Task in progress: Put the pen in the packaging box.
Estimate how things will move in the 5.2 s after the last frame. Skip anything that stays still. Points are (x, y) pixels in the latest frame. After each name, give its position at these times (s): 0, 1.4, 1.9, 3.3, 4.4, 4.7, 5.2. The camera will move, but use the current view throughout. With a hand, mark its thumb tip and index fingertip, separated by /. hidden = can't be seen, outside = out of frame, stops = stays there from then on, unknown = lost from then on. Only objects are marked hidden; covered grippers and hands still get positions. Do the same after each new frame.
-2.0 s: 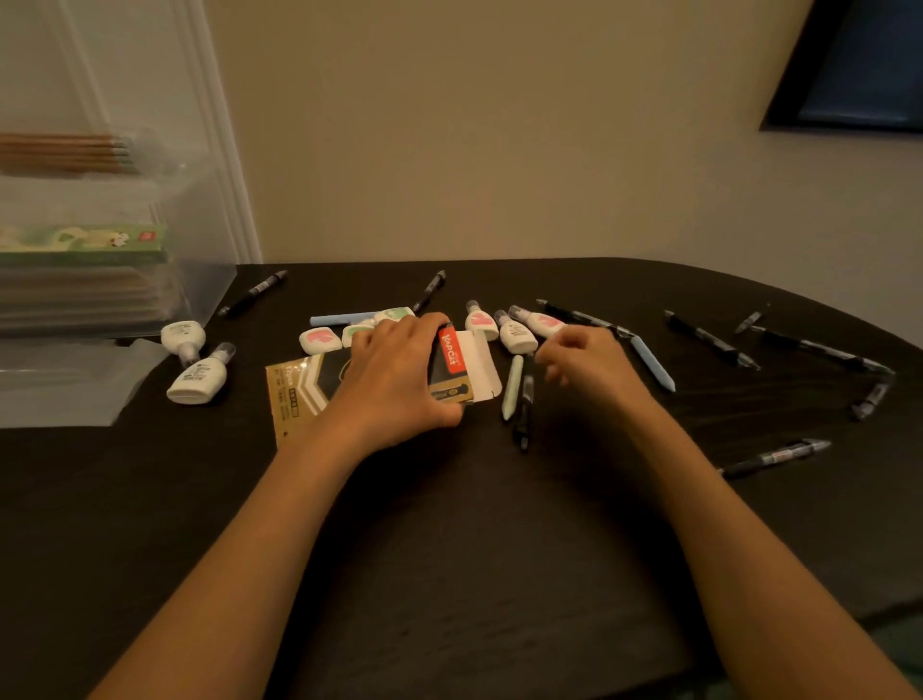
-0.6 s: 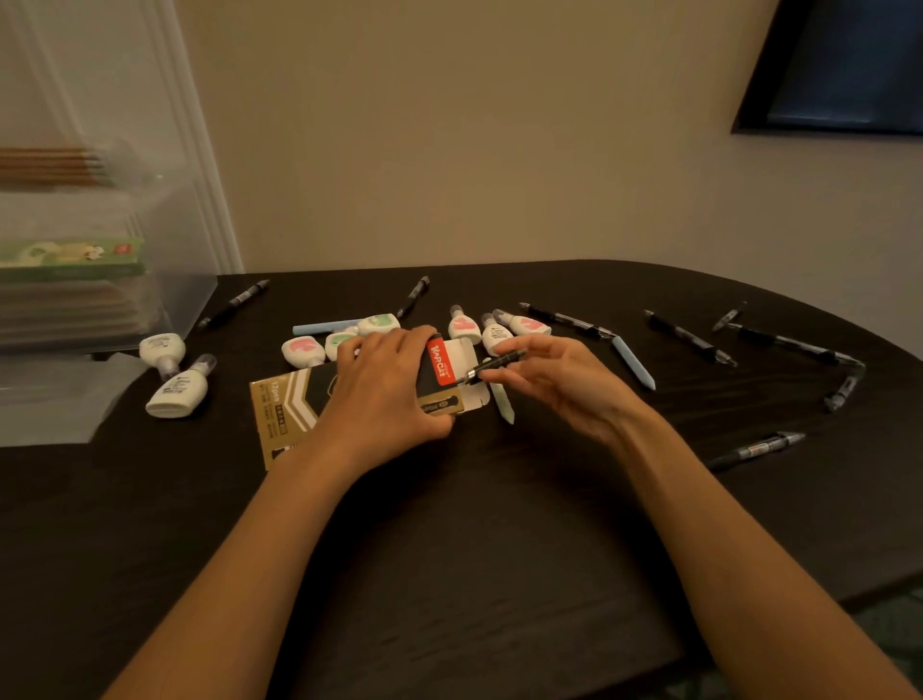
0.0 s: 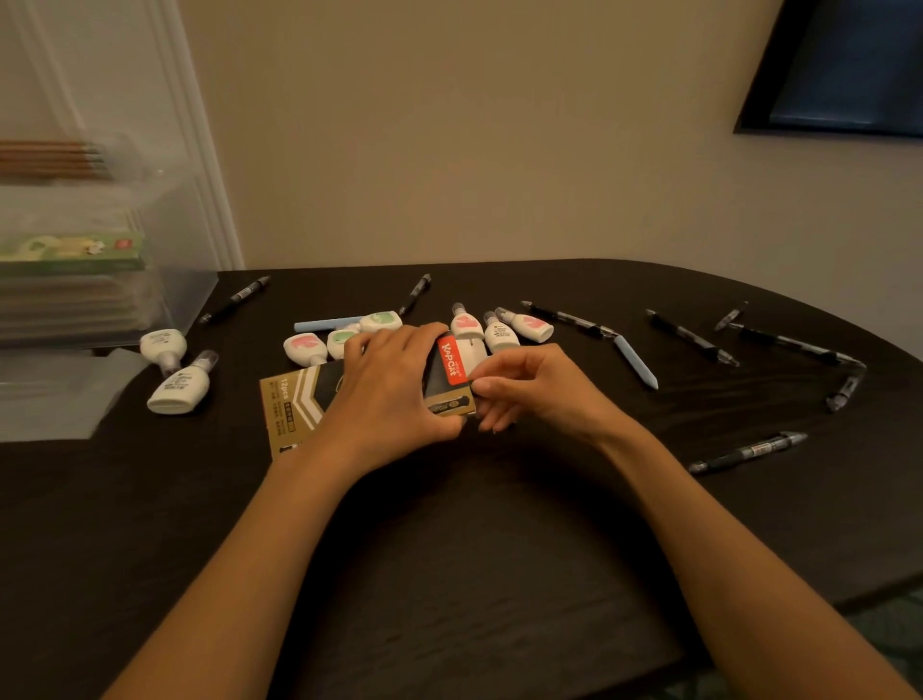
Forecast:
black and gold pen box: (372, 393) (543, 392) (453, 370) (422, 391) (450, 355) (462, 345) (444, 340)
black gel pen: (750, 452) (756, 464) (664, 349) (525, 337) hidden hidden hidden
black gel pen: (567, 320) (567, 320) (567, 320) (567, 320) (567, 320) (567, 320) (563, 296)
left hand: (473, 411)/(451, 313) (646, 407)/(619, 304) (550, 369)/(519, 280) (522, 393)/(485, 308) (540, 363)/(513, 286) (546, 350)/(520, 280) (531, 343)/(504, 272)
right hand: (471, 386)/(463, 383) (727, 466)/(719, 455) (644, 329)/(630, 305) (530, 334)/(520, 325) (563, 324)/(553, 308) (581, 323)/(592, 304) (604, 297)/(602, 292)

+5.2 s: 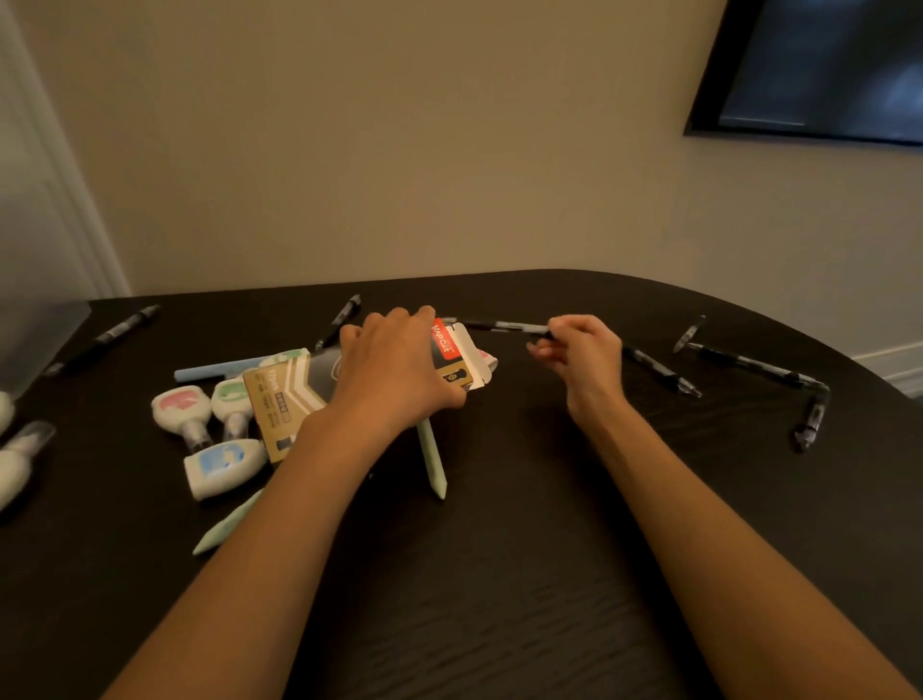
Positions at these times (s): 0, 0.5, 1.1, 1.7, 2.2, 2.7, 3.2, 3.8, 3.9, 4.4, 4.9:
black and gold pen box: (361, 387) (331, 433) (337, 435) (378, 427) (481, 406) (459, 408) (454, 407) (411, 401) (432, 409) (483, 420) (502, 423)
black gel pen: (505, 326) (459, 371) hidden hidden hidden hidden hidden hidden hidden hidden hidden
black gel pen: (658, 368) (658, 368) (658, 368) (658, 368) (658, 368) (648, 364) (623, 345) (558, 364) (554, 371) (592, 382) hidden
left hand: (467, 387)/(433, 300) (450, 439)/(418, 335) (459, 452)/(435, 342) (490, 440)/(466, 329) (586, 428)/(555, 325) (567, 425)/(534, 322) (562, 419)/(525, 316) (517, 414)/(486, 312) (542, 432)/(518, 328) (593, 451)/(568, 341) (612, 457)/(588, 349)
right hand: (552, 324)/(549, 319) (464, 354)/(458, 352) (424, 409)/(410, 401) (483, 389)/(459, 365) (660, 379)/(667, 345) (665, 382)/(670, 381) (677, 353)/(670, 357) (623, 363)/(615, 366) (614, 364)/(608, 368) (590, 378)/(597, 380) (569, 397)/(570, 395)

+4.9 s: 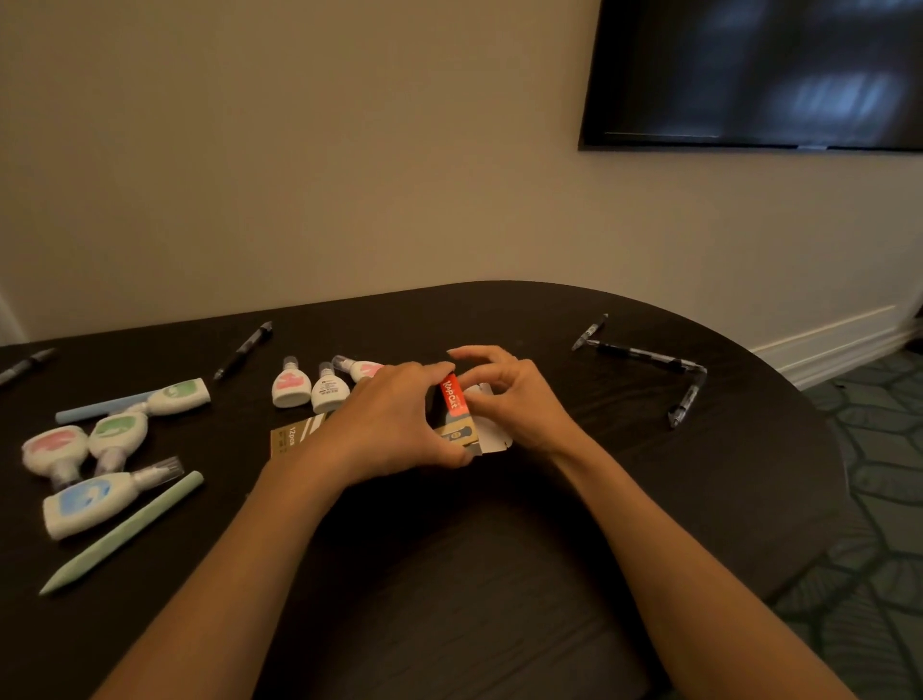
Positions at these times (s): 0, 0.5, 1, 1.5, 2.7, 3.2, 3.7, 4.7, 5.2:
black and gold pen box: (379, 430) (403, 425) (399, 421) (394, 418) (417, 433) (406, 432) (412, 436) (436, 437) (455, 417)
black gel pen: (687, 400) (687, 400) (687, 400) (687, 400) (632, 377) (545, 391) (517, 383) hidden hidden
left hand: (479, 451)/(463, 353) (498, 446)/(491, 353) (492, 435)/(474, 343) (492, 431)/(486, 355) (517, 453)/(496, 353) (507, 453)/(485, 352) (515, 458)/(490, 359) (541, 465)/(523, 377) (557, 432)/(534, 350)
right hand: (445, 399)/(439, 397) (467, 399)/(454, 401) (460, 401)/(443, 394) (458, 405)/(440, 395) (666, 378)/(648, 372) (565, 381)/(548, 382) (531, 378)/(522, 367) (506, 395)/(508, 394) (589, 368)/(575, 361)

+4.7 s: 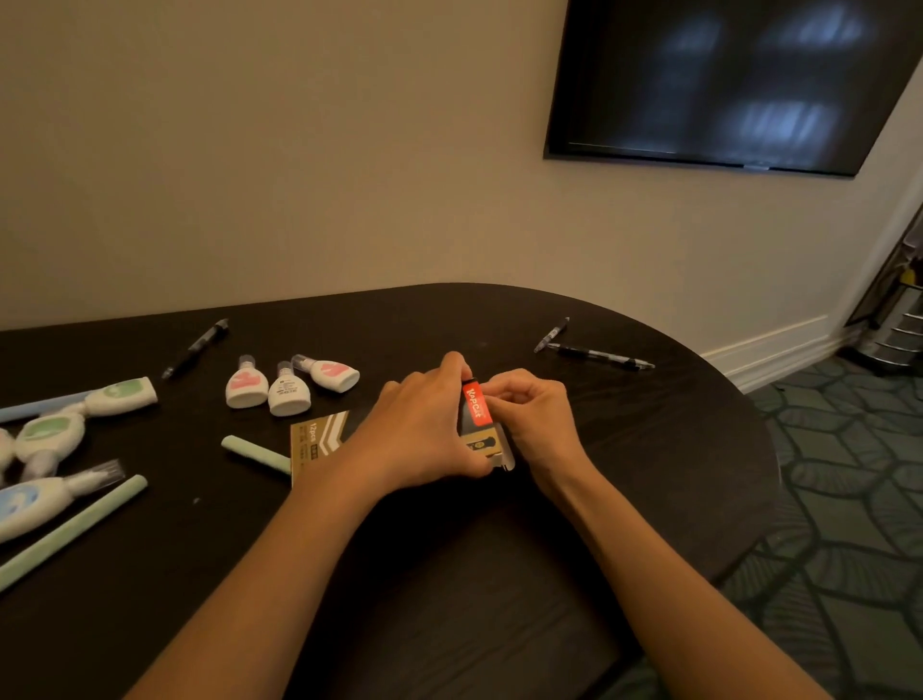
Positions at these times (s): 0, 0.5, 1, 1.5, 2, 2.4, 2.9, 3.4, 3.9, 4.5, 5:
black and gold pen box: (397, 437) (417, 417) (416, 391) (387, 391) (97, 442) outside (28, 495) (31, 497) (48, 489) (228, 441) (472, 400)
black gel pen: (600, 357) (600, 357) (590, 352) (538, 349) (331, 444) (218, 456) (198, 471) (202, 442) (176, 451) hidden hidden
left hand: (500, 463)/(485, 378) (516, 431)/(496, 351) (504, 400)/(485, 331) (483, 403)/(463, 329) (254, 455)/(241, 356) (162, 493)/(155, 386) (182, 493)/(174, 391) (190, 486)/(171, 387) (199, 480)/(178, 381) (351, 445)/(328, 348) (564, 411)/(535, 337)
right hand: (468, 395)/(469, 394) (549, 369)/(536, 363) (597, 356)/(605, 346) (541, 346)/(525, 349) (333, 426)/(319, 439) (229, 438)/(234, 460) (220, 424)/(222, 461) (264, 418)/(248, 420) (217, 420)/(202, 408) (387, 379)/(360, 386) (648, 373)/(660, 362)

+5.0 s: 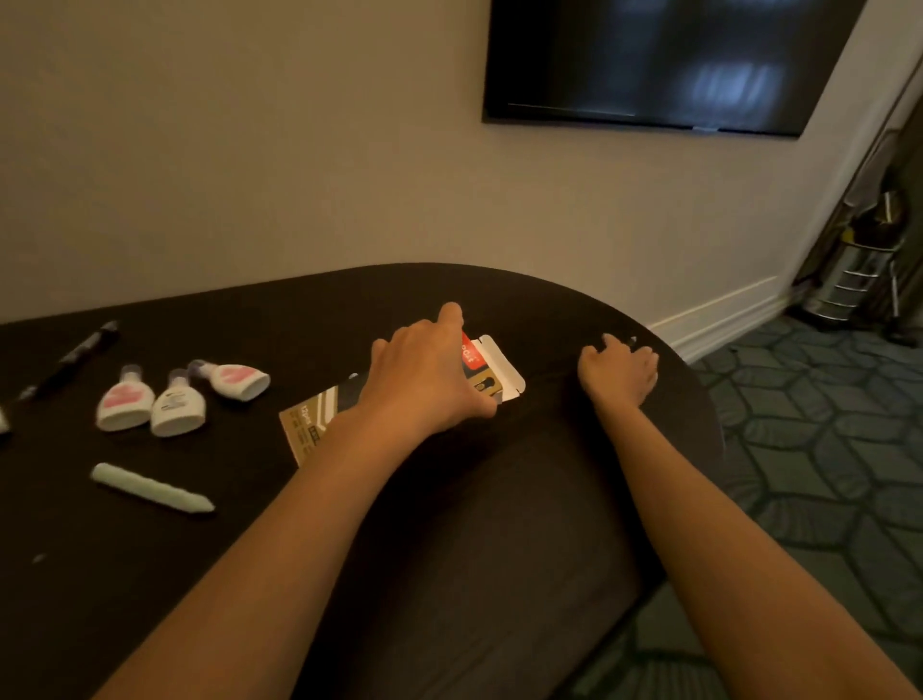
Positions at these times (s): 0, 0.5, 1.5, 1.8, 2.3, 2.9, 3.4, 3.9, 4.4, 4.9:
black and gold pen box: (397, 400) (403, 400) outside outside outside outside outside outside outside outside
black gel pen: (629, 343) (550, 350) outside (34, 394) outside outside outside hidden hidden hidden
black gel pen: (71, 359) (71, 359) (71, 359) (71, 359) (71, 359) (71, 359) (71, 359) (71, 359) (71, 359) (80, 338)
left hand: (497, 405)/(464, 324) (503, 404)/(472, 324) outside outside outside outside outside outside outside outside
right hand: (594, 353)/(608, 339) (546, 357)/(555, 345) outside (37, 362)/(3, 376) outside (0, 478)/outside outside outside (10, 394)/outside (49, 369)/(89, 360)

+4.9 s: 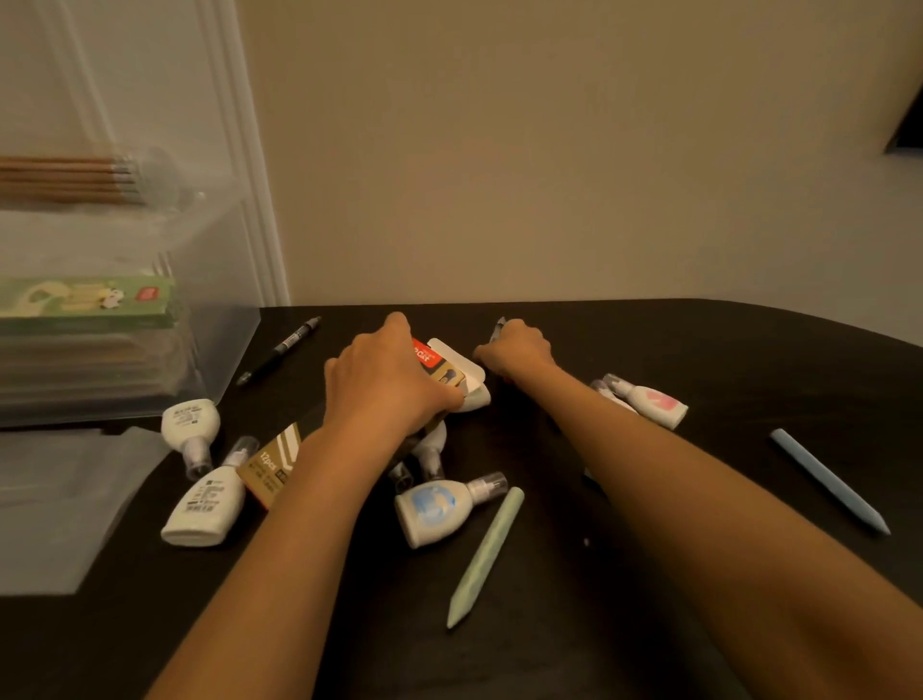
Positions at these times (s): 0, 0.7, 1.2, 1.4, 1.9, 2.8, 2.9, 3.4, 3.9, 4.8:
black and gold pen box: (358, 421) (387, 469) (369, 498) (375, 494) (360, 498) (148, 456) (147, 457) (222, 445) (391, 492) (463, 547)
black gel pen: (498, 332) (560, 375) (521, 418) hidden hidden hidden hidden hidden hidden hidden
black gel pen: (280, 351) (280, 351) (280, 351) (280, 351) (280, 351) (280, 351) (281, 334) (416, 310) (643, 490) (640, 540)
left hand: (463, 391)/(411, 334) (523, 478)/(488, 365) (514, 508)/(471, 389) (521, 508)/(482, 393) (501, 512)/(470, 395) (274, 410)/(221, 360) (273, 411)/(220, 360) (362, 421)/(310, 341) (531, 510)/(488, 387) (600, 620)/(582, 462)
right hand: (472, 353)/(492, 351) (497, 401)/(500, 408) (531, 387)/(513, 401) (489, 412)/(466, 425) (460, 444)/(434, 447) (293, 379)/(269, 339) (305, 366)/(282, 335) (419, 310)/(424, 306) (568, 425)/(536, 438) (605, 502)/(612, 479)

